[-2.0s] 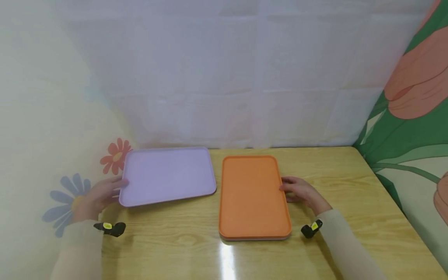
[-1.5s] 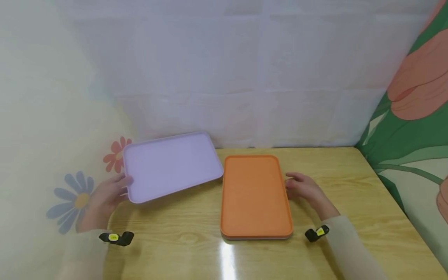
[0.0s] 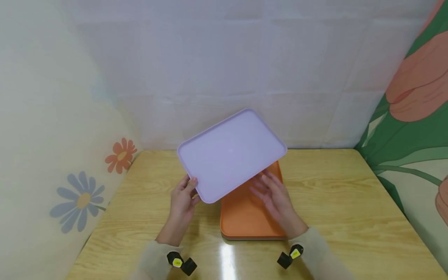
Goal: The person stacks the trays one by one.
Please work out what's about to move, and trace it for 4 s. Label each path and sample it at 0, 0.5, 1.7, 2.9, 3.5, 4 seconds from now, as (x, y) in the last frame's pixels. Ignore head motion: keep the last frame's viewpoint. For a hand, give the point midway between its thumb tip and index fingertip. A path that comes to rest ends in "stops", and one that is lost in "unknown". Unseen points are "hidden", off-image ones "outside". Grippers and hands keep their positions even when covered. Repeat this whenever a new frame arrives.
purple tray: (231, 153) (243, 151) (247, 174) (252, 185) (254, 188) (254, 191)
left hand: (182, 174) (194, 172) (196, 166) (206, 177) (208, 179) (209, 183)
right hand: (247, 172) (252, 168) (266, 170) (267, 172) (267, 175) (266, 178)

